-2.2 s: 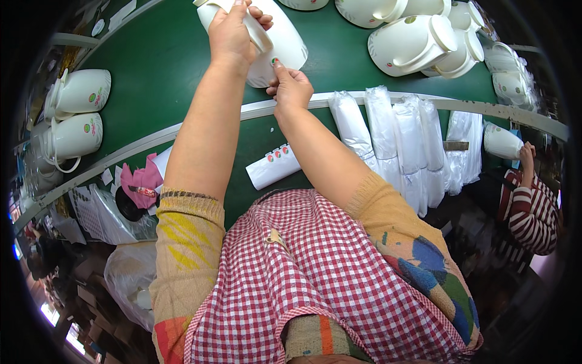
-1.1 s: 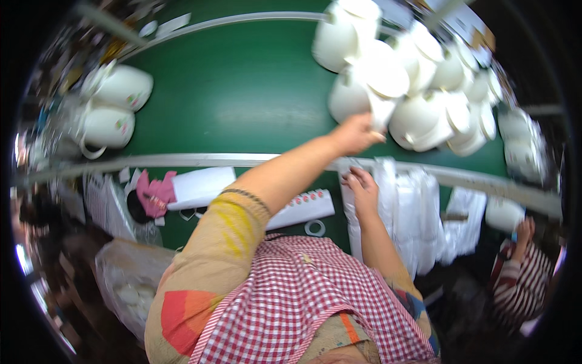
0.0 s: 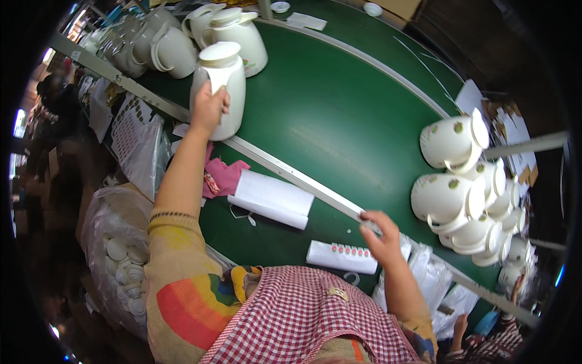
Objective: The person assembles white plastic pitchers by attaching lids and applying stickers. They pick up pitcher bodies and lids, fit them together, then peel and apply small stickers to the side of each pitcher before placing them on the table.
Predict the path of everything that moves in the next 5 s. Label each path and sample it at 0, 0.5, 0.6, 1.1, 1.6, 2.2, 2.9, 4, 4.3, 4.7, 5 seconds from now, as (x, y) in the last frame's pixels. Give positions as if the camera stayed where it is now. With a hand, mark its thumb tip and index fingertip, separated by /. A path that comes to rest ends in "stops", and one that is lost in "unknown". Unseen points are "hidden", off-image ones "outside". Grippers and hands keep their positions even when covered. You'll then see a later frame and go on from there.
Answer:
white plastic pitcher: (218, 91) (378, 241) (379, 244) (379, 235) (377, 231) (382, 234) (386, 239) (391, 214) (412, 158) (399, 162) (407, 154)
left hand: (225, 89)/(226, 88) (370, 252)/(374, 245) (374, 257)/(377, 253) (381, 252)/(377, 251) (384, 253)/(380, 250) (383, 249)/(382, 245) (374, 255)/(375, 252) (381, 224)/(382, 220) (416, 157)/(413, 150) (406, 168)/(408, 160) (319, 246)/(320, 233)
right hand: (362, 229)/(364, 216) (395, 245)/(406, 208) (402, 253)/(410, 221) (406, 251)/(411, 222) (406, 244)/(419, 212) (409, 250)/(429, 210) (401, 255)/(420, 221) (400, 213)/(416, 185) (373, 239)/(375, 231) (334, 256)/(339, 241) (333, 256)/(340, 241)

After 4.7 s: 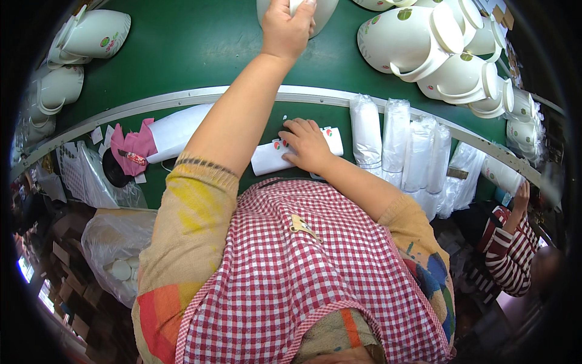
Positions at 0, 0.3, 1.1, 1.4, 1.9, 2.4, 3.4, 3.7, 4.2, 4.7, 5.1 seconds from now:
white plastic pitcher: (298, 11) outside outside outside outside outside outside (295, 6) stops
folded white sticker sheet: (296, 151) (297, 150) (299, 153) (303, 152) (298, 143) (309, 130) (299, 133) stops
left hand: (306, 12)/(303, 2) (264, 151)/(258, 137) (262, 157)/(255, 157) (264, 149)/(258, 150) (260, 146)/(256, 147) (258, 124)/(254, 122) (280, 0)/(288, 6) outside outside outside (325, 5)/outside
right hand: (288, 155)/(283, 135) (287, 155)/(286, 134) (272, 157)/(272, 147) (272, 149)/(272, 145) (268, 147)/(268, 143) (311, 144)/(310, 141) (314, 136)/(312, 130) (327, 123)/(323, 115) (330, 56)/(316, 46) (317, 53)/(314, 40) (321, 53)/(318, 41)

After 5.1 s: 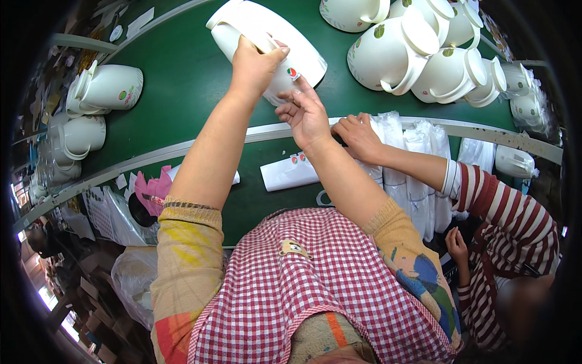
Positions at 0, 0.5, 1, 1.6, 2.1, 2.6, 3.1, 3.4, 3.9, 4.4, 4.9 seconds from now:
white plastic pitcher: (269, 50) (269, 50) (304, 68) (273, 53) (292, 65) (302, 39) (319, 19) (324, 19) stops
white plastic pitcher: (112, 87) (112, 87) (112, 87) (112, 87) (112, 87) (112, 87) (112, 87) (112, 87) (122, 87) (159, 112) (351, 230)
small red and green sticker: (292, 73) (291, 75) (289, 71) (287, 66) (283, 98) (284, 73) hidden hidden hidden hidden hidden
left hand: (286, 48)/(271, 38) (286, 54)/(256, 47) (288, 56)/(253, 43) (295, 69)/(256, 44) (280, 63)/(270, 58) (289, 24)/(285, 26) (326, 68)/(308, 48) (102, 104)/(88, 112) (98, 111)/(99, 106) (119, 127)/(122, 110) (308, 233)/(309, 215)
right hand: (296, 91)/(295, 79) (300, 92)/(292, 79) (313, 81)/(296, 73) (329, 89)/(327, 79) (328, 173)/(328, 165) (327, 188)/(325, 178) (325, 180)/(323, 170) (327, 178)/(326, 169) (310, 189)/(311, 179) (322, 201)/(319, 189) (376, 232)/(405, 190)

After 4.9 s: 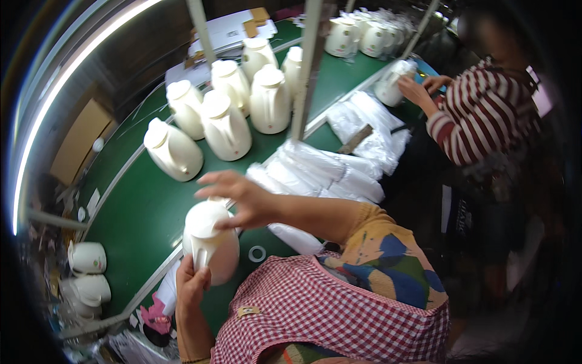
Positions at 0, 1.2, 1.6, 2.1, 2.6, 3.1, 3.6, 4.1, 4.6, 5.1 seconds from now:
white plastic pitcher: (211, 242) (234, 255) (221, 248) (221, 254) (220, 252) (213, 251) (219, 252) (201, 257) (195, 275) (192, 279)
left hand: (205, 267)/(206, 258) (243, 273)/(241, 266) (234, 270)/(232, 257) (239, 268)/(237, 260) (236, 270)/(234, 259) (227, 272)/(227, 262) (218, 270)/(217, 261) (184, 277)/(184, 268) (182, 291)/(180, 281) (177, 290)/(173, 280)
right hand: (219, 230)/(202, 194) (243, 255)/(218, 229) (239, 248)/(220, 214) (236, 243)/(212, 213) (237, 239)/(214, 215) (242, 258)/(208, 244) (223, 251)/(196, 232) (301, 32)/(296, 28) outside outside

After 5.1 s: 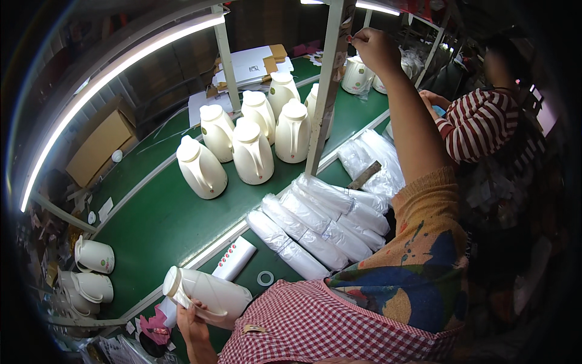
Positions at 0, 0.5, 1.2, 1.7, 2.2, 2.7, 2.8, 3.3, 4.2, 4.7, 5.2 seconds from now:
white plastic pitcher: (207, 296) (202, 283) (186, 261) (183, 229) (186, 222) (184, 220) (183, 220) (186, 222) (187, 221) (187, 222) (164, 161)
small red and green sticker: (349, 38) (351, 40) (332, 78) (322, 87) (215, 234) (208, 231) (207, 232) (208, 231) (204, 232) (201, 232) hidden
left hand: (191, 304)/(187, 295) (183, 291)/(181, 282) (164, 261)/(163, 252) (163, 221)/(163, 213) (167, 204)/(169, 202) (170, 202)/(171, 198) (170, 202)/(171, 198) (172, 204)/(172, 200) (168, 203)/(169, 200) (164, 206)/(166, 204) (180, 164)/(176, 159)
right hand: (351, 40)/(356, 39) (355, 43)/(358, 43) (338, 81)/(337, 81) (329, 87)/(326, 92) (218, 230)/(222, 234) (207, 229)/(213, 234) (207, 230)/(213, 234) (207, 231)/(213, 236) (203, 229)/(214, 207) (217, 231)/(218, 209) (260, 246)/(256, 240)

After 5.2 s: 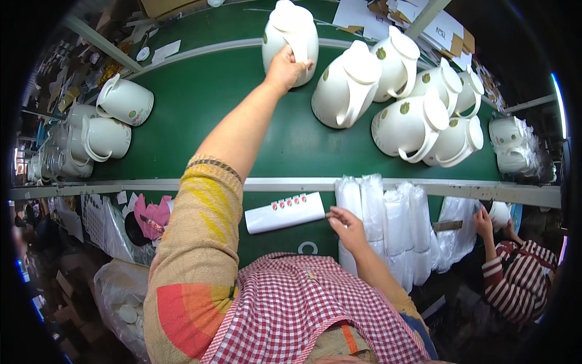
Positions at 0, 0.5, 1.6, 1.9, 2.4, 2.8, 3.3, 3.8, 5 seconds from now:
white plastic pitcher: (290, 44) (299, 57) stops
white plastic pitcher: (126, 101) (126, 101) (171, 131) stops
bunch of white plastic lids: hidden hidden hidden hidden hidden (184, 327) (160, 339) (146, 318) (93, 128)
round white plastic lid: hidden hidden hidden hidden hidden (172, 316) (148, 257) (135, 133) (129, 123)
left hand: (311, 63)/(308, 54) (184, 84)/(174, 78) (167, 132)/(155, 116) (188, 261)/(178, 247) (170, 339)/(162, 337) (193, 333)/(174, 319) (163, 339)/(144, 331) (138, 322)/(133, 301) (75, 122)/(84, 118)
right hand: (331, 221)/(331, 209) (320, 221)/(318, 209) (316, 254)/(313, 240) (314, 256)/(308, 244) (251, 286)/(241, 277) (182, 319)/(169, 310) (191, 315)/(178, 311) (142, 153)/(124, 129) (108, 102)/(119, 74)

